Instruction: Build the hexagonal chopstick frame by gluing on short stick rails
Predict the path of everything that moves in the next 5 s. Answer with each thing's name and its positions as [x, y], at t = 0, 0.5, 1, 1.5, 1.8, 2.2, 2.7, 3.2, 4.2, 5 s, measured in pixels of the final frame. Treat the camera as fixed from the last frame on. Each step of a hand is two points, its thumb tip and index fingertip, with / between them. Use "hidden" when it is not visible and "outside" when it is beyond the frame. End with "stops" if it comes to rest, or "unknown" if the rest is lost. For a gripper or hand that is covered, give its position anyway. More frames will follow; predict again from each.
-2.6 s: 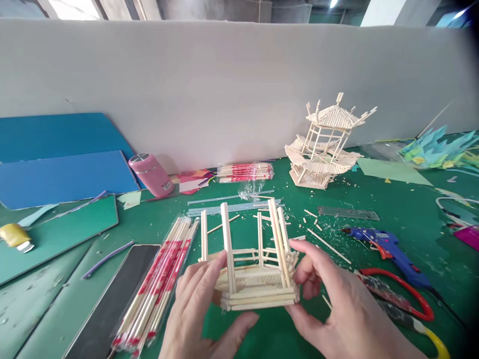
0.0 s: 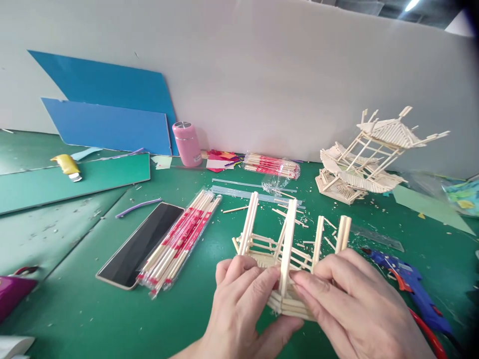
left hand: [304, 311]/[290, 278] [306, 312]/[288, 273] [302, 313]/[289, 275] [298, 313]/[287, 274] [292, 311]/[285, 273] [282, 307]/[279, 272] [279, 306]/[277, 273] [280, 311]/[277, 275] [284, 313]/[279, 278] [285, 315]/[279, 277]
right hand: [312, 286]/[299, 294] [309, 283]/[298, 294] [311, 283]/[300, 296] [309, 283]/[302, 299] [308, 281]/[305, 303] [304, 278]/[304, 301] [299, 280]/[297, 298] [300, 279]/[299, 299] [305, 280]/[300, 300] [307, 280]/[300, 299]

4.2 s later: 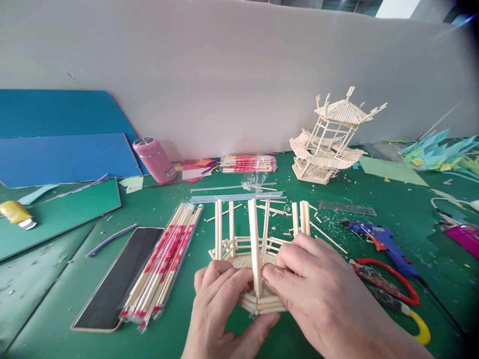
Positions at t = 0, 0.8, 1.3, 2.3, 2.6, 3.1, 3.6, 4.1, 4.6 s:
hexagonal chopstick frame: [259, 259] [258, 259] [258, 258] [254, 257] [259, 255] [255, 246] [257, 251] [258, 253] [257, 262]
left hand: [270, 309]/[258, 277] [270, 312]/[258, 277] [269, 311]/[257, 277] [268, 309]/[257, 272] [258, 299]/[249, 264] [239, 284]/[230, 252] [261, 267]/[273, 262] [261, 274]/[256, 301] [257, 284]/[256, 310]
right hand: [280, 273]/[280, 294] [282, 272]/[280, 292] [277, 274]/[277, 292] [287, 277]/[271, 278] [313, 279]/[312, 252] [287, 279]/[288, 241] [272, 296]/[281, 255] [273, 309]/[279, 256] [272, 318]/[267, 273]

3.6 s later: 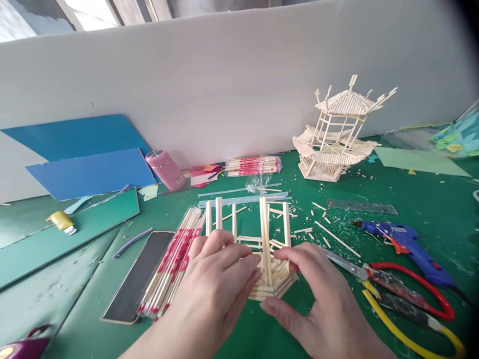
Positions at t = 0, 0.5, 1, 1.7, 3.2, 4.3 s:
hexagonal chopstick frame: [251, 254] [251, 257] [252, 265] [252, 267] [251, 247] [242, 244]
left hand: [253, 271]/[265, 266] [253, 278]/[247, 304] [251, 287]/[249, 313] [247, 293]/[244, 321] [244, 281]/[258, 255] [235, 276]/[226, 237]
right hand: [265, 300]/[275, 259] [266, 313]/[271, 260] [266, 322]/[262, 277] [268, 326]/[258, 283] [262, 292]/[266, 247] [274, 265]/[279, 227]

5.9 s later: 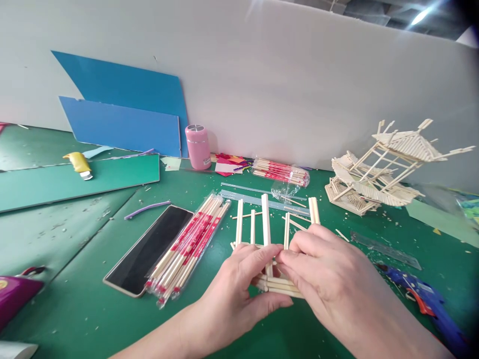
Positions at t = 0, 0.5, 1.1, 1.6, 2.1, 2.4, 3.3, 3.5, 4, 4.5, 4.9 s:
hexagonal chopstick frame: [275, 251] [275, 251] [275, 251] [276, 251] [284, 255] [290, 255] [304, 255] stops
left hand: [293, 306]/[288, 252] [295, 306]/[290, 258] [295, 307]/[290, 257] [293, 306]/[289, 256] [284, 298]/[289, 253] [277, 296]/[281, 254] [303, 268]/[307, 288] [301, 270]/[308, 290] [303, 270]/[312, 290] [300, 270]/[314, 288] [300, 272]/[318, 290]
right hand: [290, 255]/[299, 283] [289, 256]/[298, 284] [290, 257]/[299, 287] [290, 258]/[299, 289] [328, 288]/[336, 234] [313, 303]/[317, 252] [319, 308]/[322, 258] stops

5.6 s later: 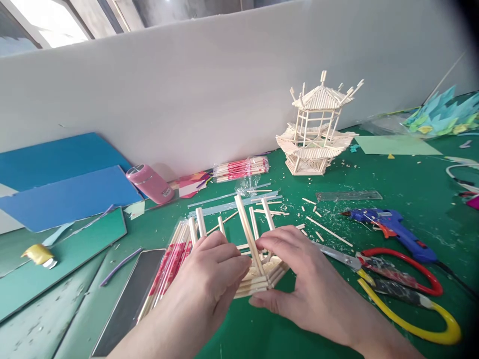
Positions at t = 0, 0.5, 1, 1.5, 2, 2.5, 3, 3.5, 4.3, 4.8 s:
hexagonal chopstick frame: [240, 254] [241, 254] [240, 255] [240, 256] [231, 265] [231, 266] [233, 264] [231, 263] [236, 263] [236, 263]
left hand: [242, 266]/[247, 289] [242, 266]/[247, 289] [242, 268]/[246, 289] [218, 298]/[230, 277] [192, 313]/[206, 296] [189, 313]/[207, 297] [217, 305]/[228, 284] [204, 286]/[224, 273] [237, 274]/[243, 303] [241, 273]/[240, 306]
right hand: [253, 303]/[253, 252] [254, 302]/[253, 250] [253, 304]/[253, 251] [244, 303]/[249, 252] [266, 325]/[258, 248] [274, 309]/[268, 250] [248, 295]/[249, 237] [255, 294]/[254, 237] [252, 304]/[251, 241] [254, 304]/[253, 241]

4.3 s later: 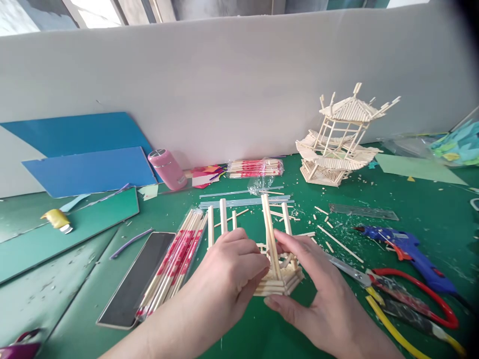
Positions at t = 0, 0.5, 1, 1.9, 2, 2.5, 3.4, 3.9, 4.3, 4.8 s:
hexagonal chopstick frame: [256, 254] [256, 255] [250, 259] [251, 266] [250, 266] [235, 271] [235, 271] [237, 270] [239, 271] [241, 271]
left hand: [257, 265]/[261, 294] [261, 265]/[258, 296] [253, 272]/[260, 271] [242, 302]/[250, 279] [241, 302]/[249, 280] [236, 308]/[233, 274] [232, 305]/[238, 280] [233, 304]/[236, 273] [233, 305]/[239, 272] [233, 307]/[242, 274]
right hand: [270, 296]/[274, 236] [271, 297]/[276, 237] [276, 296]/[278, 239] [289, 304]/[283, 254] [288, 310]/[280, 258] [241, 318]/[236, 286] [239, 307]/[237, 293] [260, 291]/[242, 275] [249, 280]/[252, 298] [250, 278]/[256, 298]

